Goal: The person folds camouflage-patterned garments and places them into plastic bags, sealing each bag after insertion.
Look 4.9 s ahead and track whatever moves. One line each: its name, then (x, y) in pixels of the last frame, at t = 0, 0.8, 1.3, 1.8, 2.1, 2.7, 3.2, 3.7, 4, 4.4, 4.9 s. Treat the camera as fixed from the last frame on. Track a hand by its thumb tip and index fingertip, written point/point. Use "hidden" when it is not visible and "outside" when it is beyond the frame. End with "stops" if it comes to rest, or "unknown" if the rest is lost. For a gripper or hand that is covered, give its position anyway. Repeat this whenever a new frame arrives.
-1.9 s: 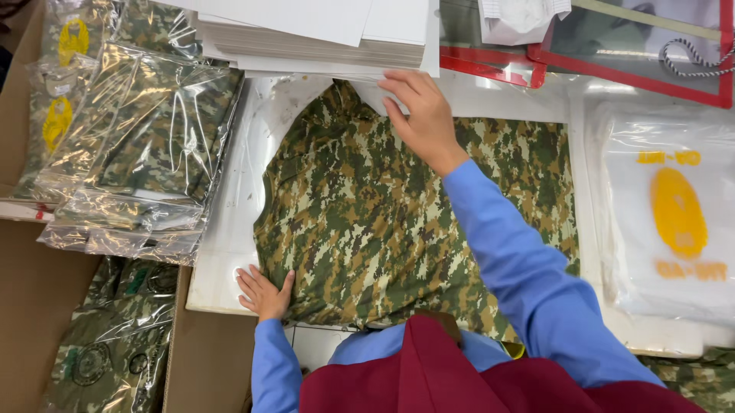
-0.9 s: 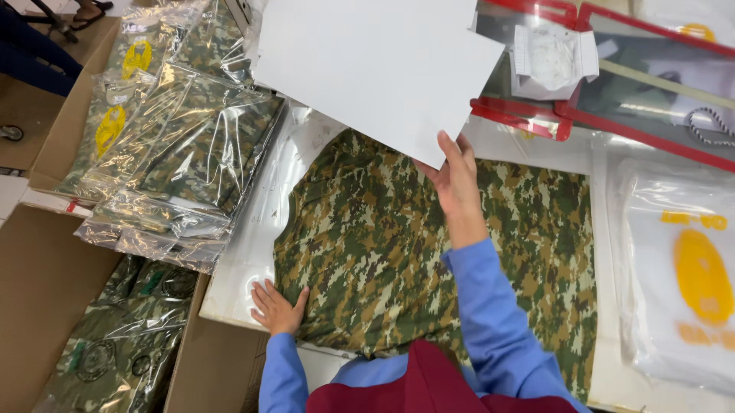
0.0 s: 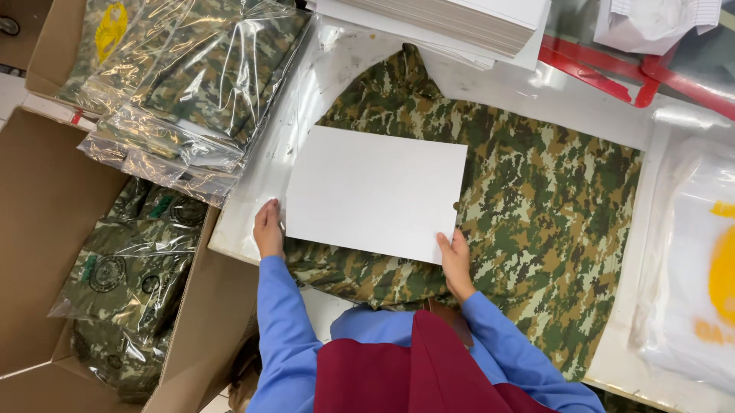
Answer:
camouflage shirt: (477, 212) (477, 212) (477, 212) (477, 212) (477, 212) (474, 205) (489, 199) (511, 184) (501, 181) (497, 162) (480, 179)
white cardboard sheet: (378, 193) (383, 188) (379, 191) (375, 194) (373, 192) (385, 173) stops
left hand: (273, 209)/(278, 204) (285, 210)/(287, 217) (285, 210)/(287, 215) (288, 209)/(286, 214) (288, 208)/(285, 213) (321, 282)/(304, 297) (376, 191)/(370, 174) (352, 165)/(356, 160) (350, 158)/(351, 152) (352, 167)/(347, 167) (393, 100)/(382, 85)
right hand: (443, 238)/(441, 234) (443, 240)/(443, 236) (437, 250)/(442, 252) (429, 251)/(437, 253) (433, 248)/(451, 212) (393, 245)/(399, 214) (400, 236)/(394, 210) (522, 321)/(515, 293) (603, 255)/(614, 243) (606, 261)/(623, 238) (603, 178)/(606, 160)

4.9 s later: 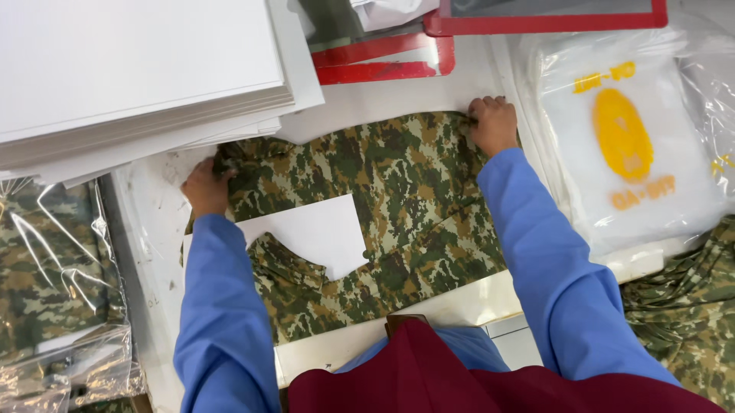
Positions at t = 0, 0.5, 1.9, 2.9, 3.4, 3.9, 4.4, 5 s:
camouflage shirt: (367, 218) (366, 256) (442, 224) (445, 229) (443, 224) (434, 220) (445, 221) (444, 220)
white cardboard sheet: (293, 235) (293, 235) (274, 310) (230, 389) stops
left hand: (238, 169)/(215, 160) (233, 319)/(234, 318) (272, 237)/(280, 215) (322, 284)/(317, 286) (304, 272)/(302, 270) (313, 277)/(305, 284) (305, 281)/(306, 285) (305, 282)/(299, 286)
right hand: (474, 127)/(468, 110) (544, 229)/(524, 207) (379, 296)/(368, 279) (325, 282)/(314, 275) (321, 298)/(316, 292) (347, 56)/(340, 53) unknown

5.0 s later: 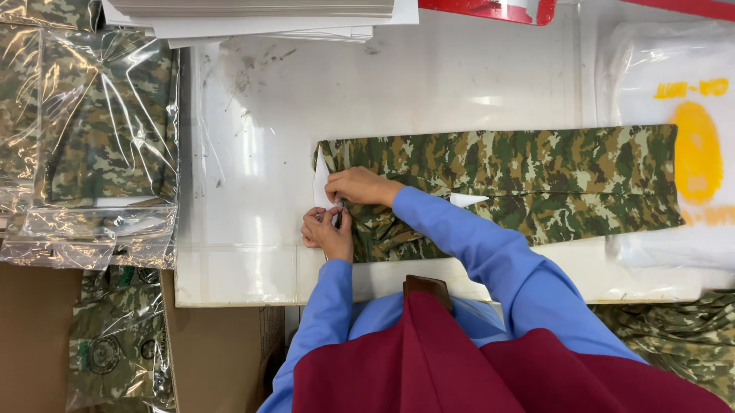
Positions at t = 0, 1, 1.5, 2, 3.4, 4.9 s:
camouflage shirt: (494, 189) (495, 190) (428, 188) (391, 146) (404, 166) (404, 166)
clear plastic bag with yellow logo: (683, 149) (683, 149) (683, 149) (683, 149) (710, 150) (338, 179)
small clear plastic clip: (336, 201) (338, 195) (291, 188) hidden hidden hidden
left hand: (344, 213)/(338, 215) (330, 209)/(324, 213) (287, 203)/(282, 208) (368, 240)/(367, 242) (349, 229)/(334, 221) (325, 229)/(310, 218)
right hand: (331, 202)/(335, 206) (365, 209)/(345, 197) (564, 154)/(579, 153) (382, 262)/(371, 249) (623, 163)/(648, 160) (557, 179)/(594, 160)

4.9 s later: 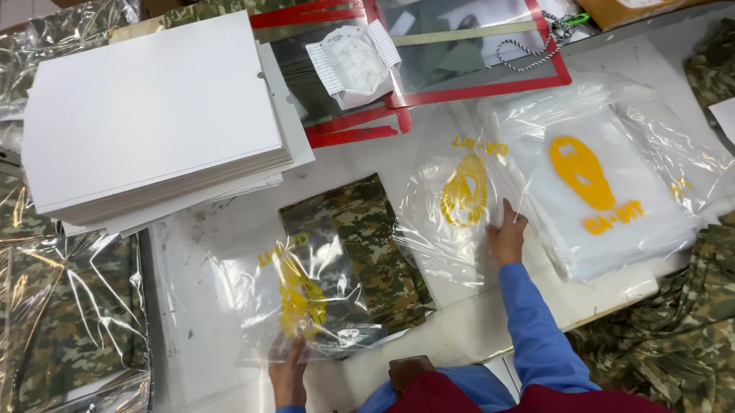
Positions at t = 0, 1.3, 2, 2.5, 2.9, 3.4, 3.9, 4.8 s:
clear plastic bag with yellow logo: (301, 293) (328, 285) (335, 284) (336, 274) (350, 282) (345, 290) (319, 289) (299, 262)
clear plastic bag with yellow logo: (462, 201) (558, 180) stops
left hand: (302, 344)/(287, 336) (347, 336)/(295, 343) (309, 353)/(319, 339) (325, 346)/(309, 328) (342, 358)/(340, 354) (366, 360)/(342, 357) (315, 364)/(316, 348) (261, 324)/(255, 307)
right hand: (489, 228)/(509, 203) (338, 339)/(338, 336) (360, 337)/(361, 341) (339, 359)/(339, 360) (354, 367)/(363, 362) (361, 349)/(365, 348) (392, 314)/(380, 307) (408, 236)/(395, 221)

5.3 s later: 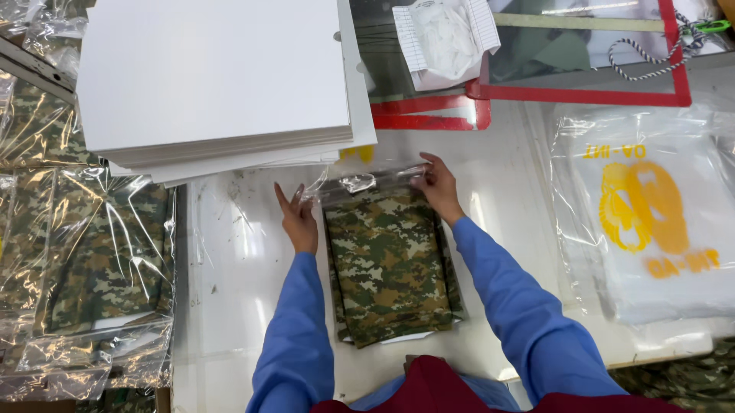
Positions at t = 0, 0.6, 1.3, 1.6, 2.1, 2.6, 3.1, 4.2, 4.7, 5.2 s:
camouflage shirt: (388, 264) (388, 264) (407, 279) (409, 286) (407, 286) (407, 286) (407, 286) (400, 248) (398, 249) (391, 242)
clear plastic bag with yellow logo: (358, 163) (365, 167) (332, 191) (345, 188) (381, 170) (385, 206) (417, 276) (400, 249) (399, 250) (393, 247)
left hand: (306, 210)/(271, 189) (321, 222)/(294, 193) (395, 227)/(406, 195) (417, 188)/(414, 181) (354, 244)/(360, 225) (343, 310)/(353, 288) (370, 374)/(380, 354) (363, 338)/(338, 315) (350, 343)/(335, 317) (352, 359)/(334, 333)
right hand: (415, 184)/(420, 158) (415, 170)/(418, 147) (433, 214)/(443, 194) (423, 219)/(427, 208) (451, 219)/(447, 221) (475, 283)/(459, 281) (501, 367)/(491, 370) (466, 316)/(472, 319) (476, 323)/(468, 303) (471, 332)/(472, 298)

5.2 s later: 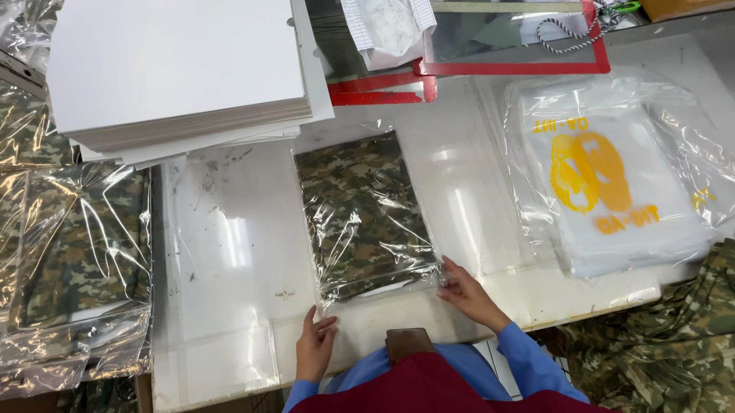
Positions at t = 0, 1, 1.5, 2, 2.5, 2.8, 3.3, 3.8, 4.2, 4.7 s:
camouflage shirt: (363, 216) (378, 233) (353, 218) (332, 311) outside (40, 271) hidden hidden hidden hidden
clear plastic bag with yellow logo: (365, 220) (377, 230) (354, 226) (335, 319) (1, 339) (37, 282) hidden hidden hidden hidden
camouflage shirt: hidden hidden hidden hidden hidden (685, 371) (685, 371) (685, 371) outside outside
left hand: (333, 331)/(315, 309) (222, 285)/(171, 233) (302, 322)/(284, 318) (296, 398)/(307, 409) outside (140, 391)/(117, 389) (336, 385)/(348, 374) (454, 391)/(463, 378) (488, 395)/(493, 384) (500, 398)/(508, 388)
right hand: (443, 294)/(442, 263) (531, 210)/(583, 139) (458, 294)/(477, 255) (412, 324)/(393, 293) (119, 346)/(111, 300) (226, 394)/(229, 358) (461, 404)/(461, 390) (698, 373)/(710, 370) outside outside

